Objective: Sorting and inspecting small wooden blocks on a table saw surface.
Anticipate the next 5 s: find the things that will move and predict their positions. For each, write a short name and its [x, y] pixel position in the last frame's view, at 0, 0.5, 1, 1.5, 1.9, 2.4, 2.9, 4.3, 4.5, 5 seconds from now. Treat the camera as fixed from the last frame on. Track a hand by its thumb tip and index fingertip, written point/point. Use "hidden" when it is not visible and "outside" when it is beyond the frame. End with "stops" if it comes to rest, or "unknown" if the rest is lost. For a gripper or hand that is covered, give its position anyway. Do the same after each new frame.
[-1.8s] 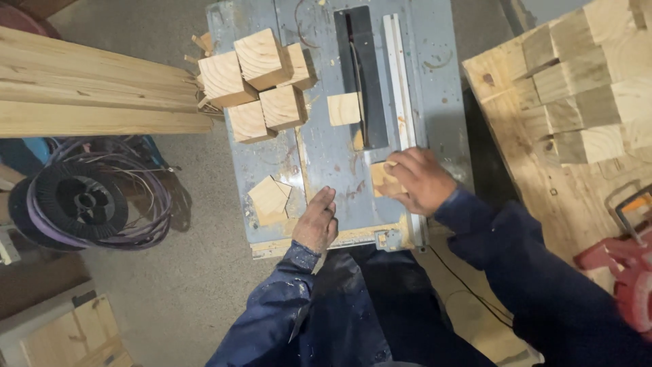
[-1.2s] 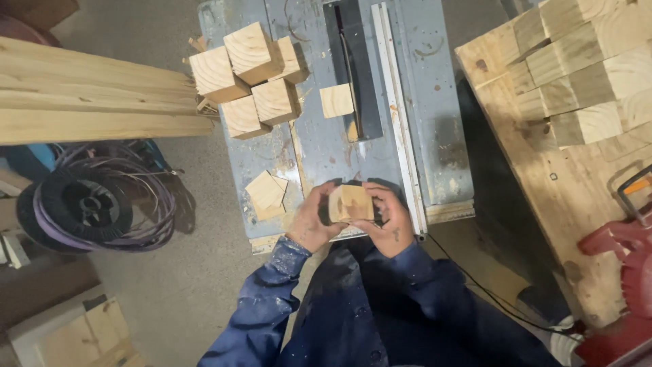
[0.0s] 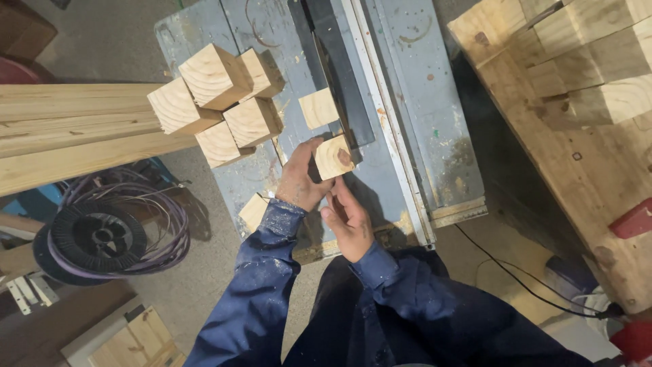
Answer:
wooden cube with knot: [334, 157] [332, 150] [327, 130] [320, 104] [324, 123] [330, 228] [353, 249] [340, 166] [337, 162] [337, 158]
left hand: [335, 169]/[322, 140] [332, 164]/[320, 131] [332, 144]/[319, 108] [325, 117]/[311, 81] [326, 136]/[311, 102] [328, 246]/[308, 221] [330, 271]/[321, 245] [337, 176]/[330, 146] [337, 178]/[322, 147] [336, 172]/[323, 142]
right hand: [323, 214]/[338, 180] [318, 205]/[337, 172] [304, 188]/[331, 152] [293, 162]/[323, 127] [304, 180]/[326, 145] [347, 264]/[362, 212] [357, 280]/[358, 226] [331, 214]/[347, 182] [326, 216]/[346, 182] [319, 214]/[348, 176]

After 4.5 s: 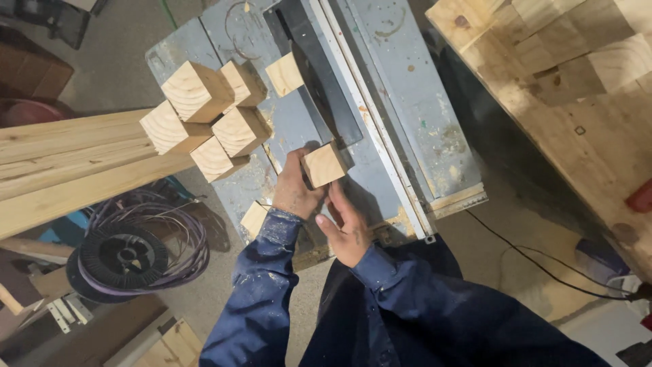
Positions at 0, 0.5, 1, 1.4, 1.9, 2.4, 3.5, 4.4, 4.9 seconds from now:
wooden cube with knot: [325, 164] [323, 160] [321, 154] [317, 147] [309, 129] [299, 108] [375, 323] outside outside
left hand: [327, 181]/[310, 152] [325, 175]/[310, 146] [324, 173]/[308, 143] [319, 165]/[305, 136] [313, 149]/[299, 116] [307, 129]/[289, 97] [375, 314]/[366, 265] [425, 268]/[407, 232] [244, 167]/[222, 154]
right hand: [319, 218]/[336, 184] [311, 217]/[337, 177] [307, 215]/[334, 175] [303, 208]/[330, 168] [293, 188]/[320, 149] [282, 165]/[310, 129] [388, 338]/[383, 278] outside unknown

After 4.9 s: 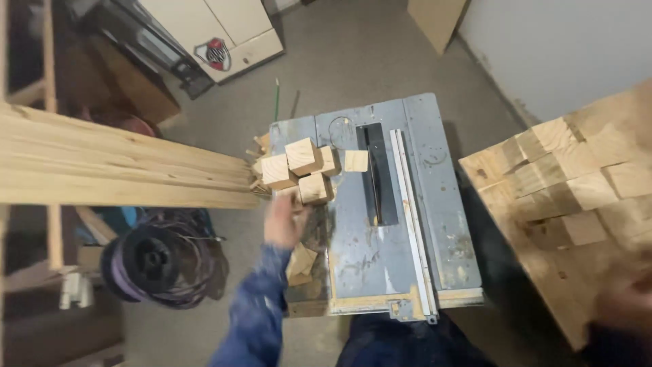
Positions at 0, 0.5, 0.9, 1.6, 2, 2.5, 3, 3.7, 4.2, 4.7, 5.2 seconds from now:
thin pale square wood slice: [356, 161] [356, 161] [356, 161] [347, 254] [333, 257] [289, 263] stops
plain wooden cube: [304, 156] [321, 195] [376, 336] [406, 315] [384, 285] [377, 273] [393, 255] [390, 242] [387, 234] [384, 228] [384, 219]
left hand: [308, 212]/[299, 197] [326, 213]/[325, 189] [368, 317]/[378, 294] [342, 263]/[343, 253] [332, 275]/[329, 250] [322, 286]/[317, 270] [387, 272]/[380, 260] [387, 255]/[381, 248] [361, 278]/[360, 269] stops

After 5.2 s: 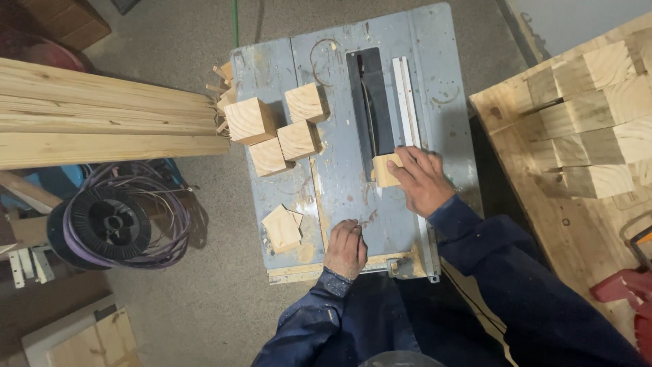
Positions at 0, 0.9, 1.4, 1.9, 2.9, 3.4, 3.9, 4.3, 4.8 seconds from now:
plain wooden cube: [388, 169] [386, 154] [384, 137] [384, 121] [391, 163] [398, 222] [399, 218] [392, 193] [393, 194]
left hand: [363, 236]/[361, 228] [362, 237]/[358, 236] [362, 238]/[358, 237] [362, 238]/[358, 237] [360, 240]/[358, 236] [361, 239]/[359, 234] [385, 236]/[387, 224] [350, 235]/[346, 220] [349, 238]/[348, 226]
right hand: [396, 180]/[389, 165] [393, 166]/[388, 150] [390, 151]/[385, 134] [387, 135]/[380, 116] [397, 180]/[393, 161] [404, 244]/[409, 205] [401, 235]/[402, 204] [396, 206]/[396, 188] [397, 205]/[397, 187]

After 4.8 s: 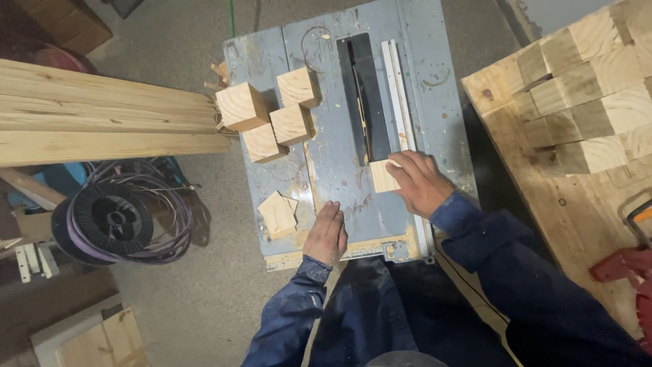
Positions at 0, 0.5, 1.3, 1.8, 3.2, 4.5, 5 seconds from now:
plain wooden cube: [386, 175] [383, 160] [380, 145] [379, 139] [380, 122] [364, 213] [357, 176]
left hand: [344, 222]/[343, 210] [345, 223]/[342, 209] [344, 225]/[343, 212] [344, 224]/[343, 212] [342, 224]/[339, 213] [356, 243]/[337, 198] [359, 190]/[349, 158]
right hand: [390, 186]/[390, 168] [391, 168]/[387, 152] [388, 155]/[385, 141] [388, 151]/[385, 135] [387, 138]/[380, 118] [358, 226]/[374, 206] [352, 211]/[359, 194]

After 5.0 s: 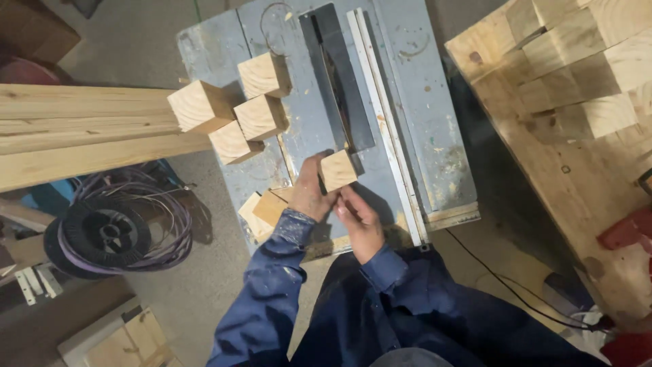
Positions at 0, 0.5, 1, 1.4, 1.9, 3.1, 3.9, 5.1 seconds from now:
plain wooden cube: [338, 169] [335, 161] [333, 154] [331, 145] [325, 124] [334, 214] [335, 164] [328, 140]
left hand: [341, 184]/[326, 151] [337, 176]/[323, 145] [336, 167]/[322, 137] [333, 155]/[319, 126] [325, 137]/[313, 108] [323, 209]/[321, 188] [340, 179]/[324, 147] [332, 152]/[317, 122]
right hand: [337, 207]/[344, 187] [326, 206]/[339, 179] [321, 202]/[337, 173] [314, 192]/[334, 161] [299, 175]/[328, 142] [330, 239]/[353, 199] [329, 200]/[342, 178] [318, 184]/[332, 160]

